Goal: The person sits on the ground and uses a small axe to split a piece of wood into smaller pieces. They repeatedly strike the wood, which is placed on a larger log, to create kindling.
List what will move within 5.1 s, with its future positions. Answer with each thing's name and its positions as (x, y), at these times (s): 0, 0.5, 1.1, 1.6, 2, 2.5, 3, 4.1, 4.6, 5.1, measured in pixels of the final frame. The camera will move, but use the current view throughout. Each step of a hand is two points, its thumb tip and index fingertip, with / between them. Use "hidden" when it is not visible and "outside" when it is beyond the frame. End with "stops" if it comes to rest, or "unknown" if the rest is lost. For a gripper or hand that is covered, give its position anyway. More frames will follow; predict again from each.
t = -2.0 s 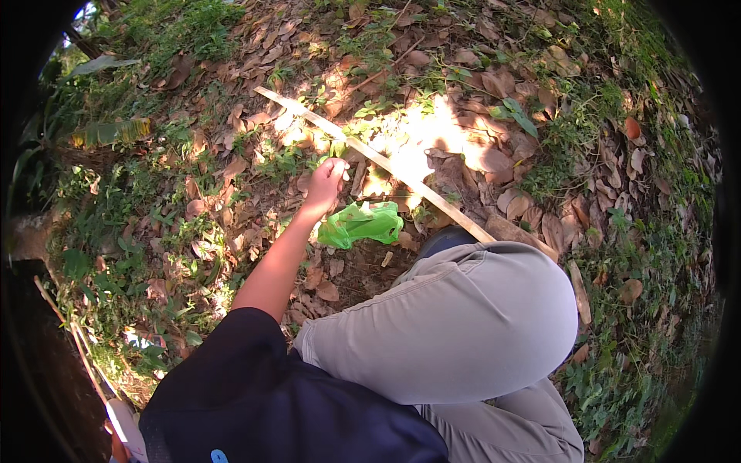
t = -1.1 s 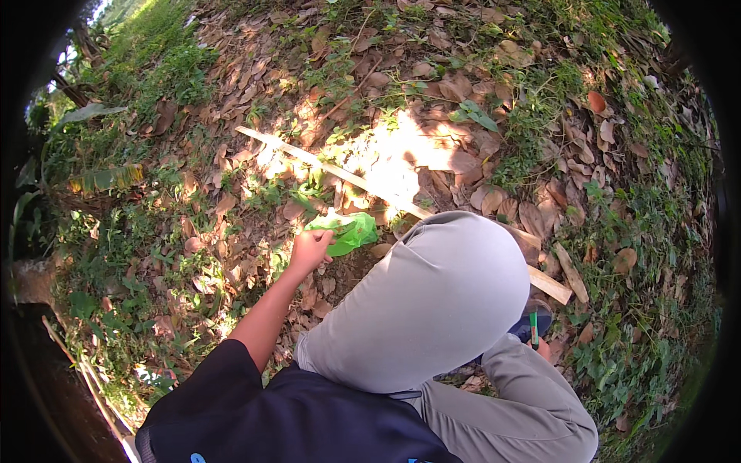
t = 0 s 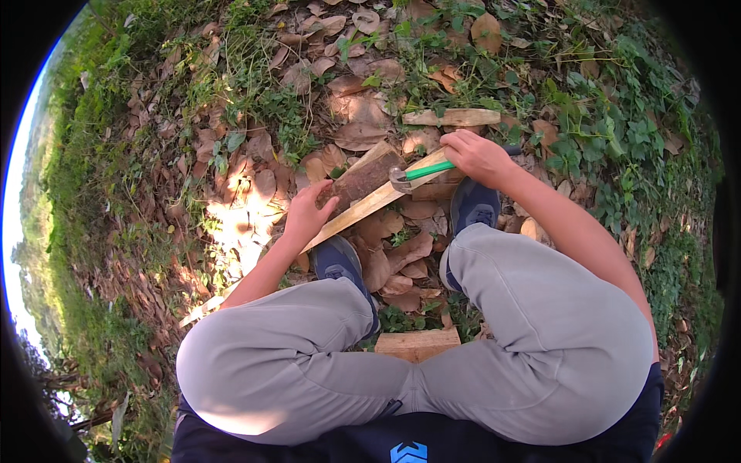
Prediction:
long pale wooden slat: (324, 231) (322, 248) (287, 226) (247, 204) (252, 206) (261, 206) (237, 200) (224, 199) (220, 198) (249, 203)
green-handled claw hammer: (434, 169) (429, 185) (367, 174) (413, 137) (404, 136) (446, 141) (395, 161) (380, 164) (374, 154) (411, 176)
split log block with bark: (364, 177) (364, 177) (364, 177) (364, 177) (355, 187) (378, 183) (370, 189) (367, 167) (352, 144) (368, 148)
left hand: (335, 199)/(329, 182) (338, 192)/(334, 180) (327, 208)/(319, 189) (271, 191)/(256, 175) (271, 199)/(255, 182) (278, 198)/(263, 182) (252, 188)/(236, 174) (242, 186)/(225, 175) (237, 184)/(219, 175) (265, 194)/(249, 178)
right hand: (459, 161)/(454, 154) (460, 175)/(449, 172) (390, 170)/(389, 154) (408, 167)/(431, 166) (398, 175)/(418, 168) (431, 180)/(450, 172) (409, 202)/(404, 167) (408, 160)/(400, 153) (402, 142)/(394, 138) (426, 167)/(429, 163)

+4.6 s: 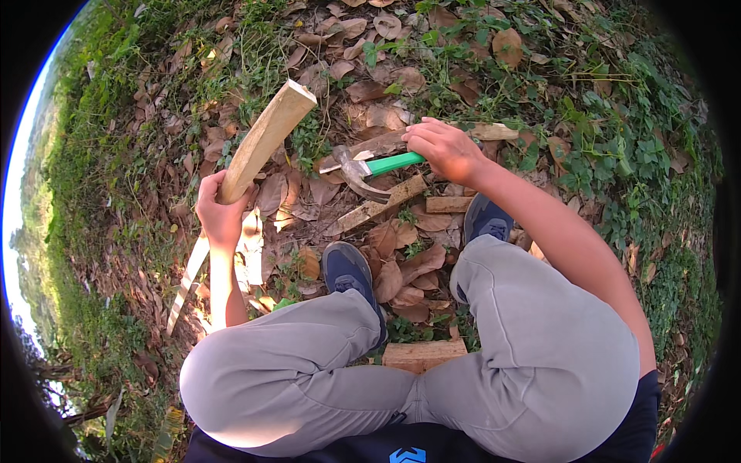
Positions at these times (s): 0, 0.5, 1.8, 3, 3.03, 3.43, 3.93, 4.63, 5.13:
long pale wooden slat: (226, 197) (254, 204) (270, 205) (257, 199) (255, 198) (266, 202) (268, 201) (286, 209) (306, 205)
green-handled claw hammer: (394, 163) (428, 188) (439, 252) (422, 232) (422, 231) (438, 200) (412, 176) (439, 209) (453, 172)
split log block with bark: (370, 152) (385, 157) (391, 195) (387, 186) (387, 181) (387, 159) (383, 159) (395, 162) (395, 163)
left hand: (249, 186)/(231, 176) (278, 198)/(262, 180) (297, 201)/(281, 183) (285, 192)/(266, 175) (282, 191)/(263, 175) (290, 200)/(274, 179) (292, 198)/(277, 179) (306, 213)/(299, 193) (328, 202)/(323, 182)
right hand: (422, 153)/(415, 149) (443, 179)/(446, 175) (437, 221)/(443, 224) (434, 203)/(439, 198) (433, 200)/(438, 195) (457, 182)/(456, 181) (433, 179)/(429, 168) (453, 184)/(453, 185) (453, 167)/(455, 164)

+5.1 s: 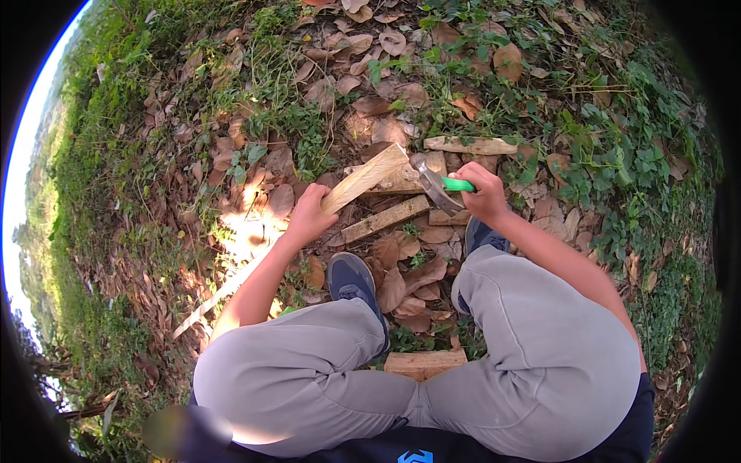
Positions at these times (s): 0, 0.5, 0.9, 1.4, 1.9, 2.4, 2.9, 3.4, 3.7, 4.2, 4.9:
long pale wooden slat: (313, 215) (311, 214) (317, 211) (321, 212) (315, 227) (316, 230) (318, 226) (315, 229) (309, 219) (317, 244) (284, 263)
green-handled claw hammer: (456, 185) (451, 151) (441, 153) (442, 153) (443, 140) (439, 146) (450, 174) (470, 196) (479, 191) (433, 163) (420, 180)
left hand: (335, 214)/(330, 193) (344, 179)/(338, 176) (344, 170)/(339, 173) (346, 165)/(344, 175) (345, 180)/(340, 188) (354, 197)/(333, 190) (339, 213)/(325, 213) (351, 215)/(344, 199) (356, 194)/(350, 174) (371, 225)/(365, 205) (284, 316)/(289, 315)
right hand: (456, 180)/(458, 178) (454, 170)/(460, 172) (440, 178)/(449, 180) (441, 179)/(454, 180) (436, 164)/(449, 163) (434, 171)/(447, 170) (453, 201)/(468, 202) (476, 217)/(485, 220) (477, 213)/(488, 217) (431, 188)/(445, 174) (438, 188)/(433, 173)

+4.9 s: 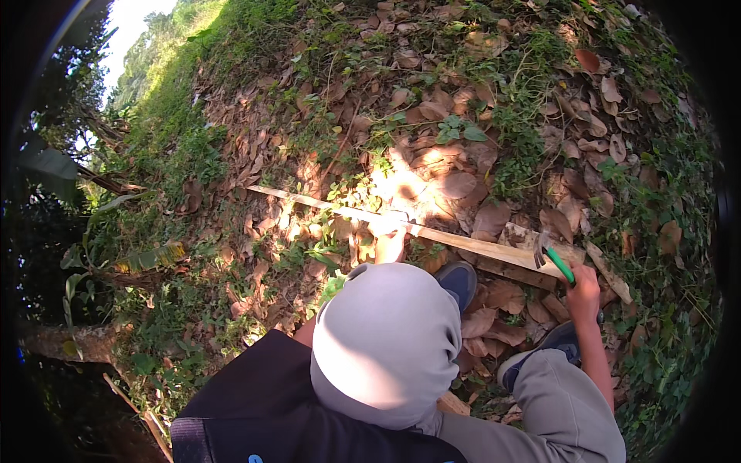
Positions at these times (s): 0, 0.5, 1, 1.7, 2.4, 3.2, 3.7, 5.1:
long pale wooden slat: (411, 229) (414, 231) (403, 226) (452, 217) (526, 231) stops
green-handled claw hammer: (559, 264) (560, 267) (575, 269) (586, 295) (623, 290) (621, 297) (619, 300) (594, 292)
left hand: (367, 266)/(370, 269) (354, 267)/(361, 272) (371, 219)/(380, 228) (456, 199)/(450, 213) (557, 250)/(563, 252) (574, 257)/(574, 255) (568, 257)/(566, 253) (572, 271)/(566, 263)
right hand: (565, 281)/(572, 268) (564, 281)/(572, 267) (568, 282)/(576, 270) (586, 303)/(595, 305) (622, 327)/(635, 326) (602, 323)/(616, 327) (604, 317)/(606, 316) (595, 313)/(599, 301)

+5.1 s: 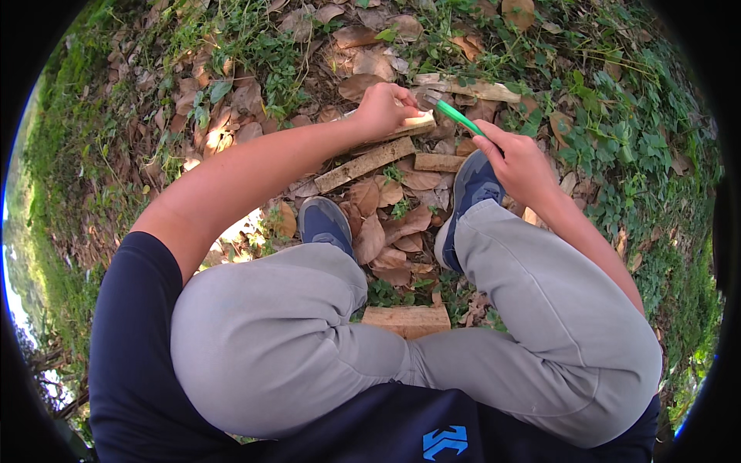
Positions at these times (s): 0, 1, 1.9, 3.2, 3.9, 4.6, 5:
long pale wooden slat: (347, 118) (347, 118) (347, 118) (347, 118) (347, 118) (260, 165) (236, 181)
green-handled claw hammer: (461, 119) (455, 108) (461, 98) (459, 107) (459, 106) (487, 101) (505, 99)
left hand: (424, 115)/(414, 112) (420, 119)/(410, 113) (423, 117)/(408, 110) (421, 119)/(407, 115) (419, 121)/(410, 112) (362, 145)/(355, 129) (368, 145)/(363, 129)
right hand: (479, 140)/(476, 123) (472, 128)/(467, 108) (481, 121)/(475, 99) (476, 130)/(471, 108) (476, 132)/(473, 114) (508, 146)/(504, 129) (519, 148)/(516, 120)

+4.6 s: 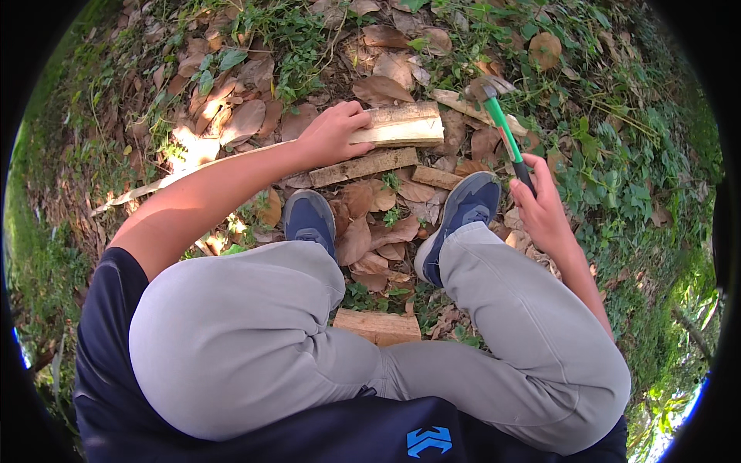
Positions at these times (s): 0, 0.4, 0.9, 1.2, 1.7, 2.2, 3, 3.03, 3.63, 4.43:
green-handled claw hammer: (505, 133) (523, 137) (484, 137) (502, 131) (484, 148) (503, 126) (497, 137) (485, 143) (501, 135) (477, 145)
right hand: (514, 180)/(514, 163) (525, 184)/(528, 158) (503, 179)/(504, 155) (510, 178)/(513, 152) (500, 177)/(505, 176) (507, 164)/(510, 174) (504, 172)/(508, 179) (502, 173)/(508, 179) (508, 167)/(509, 183) (494, 171)/(503, 181)

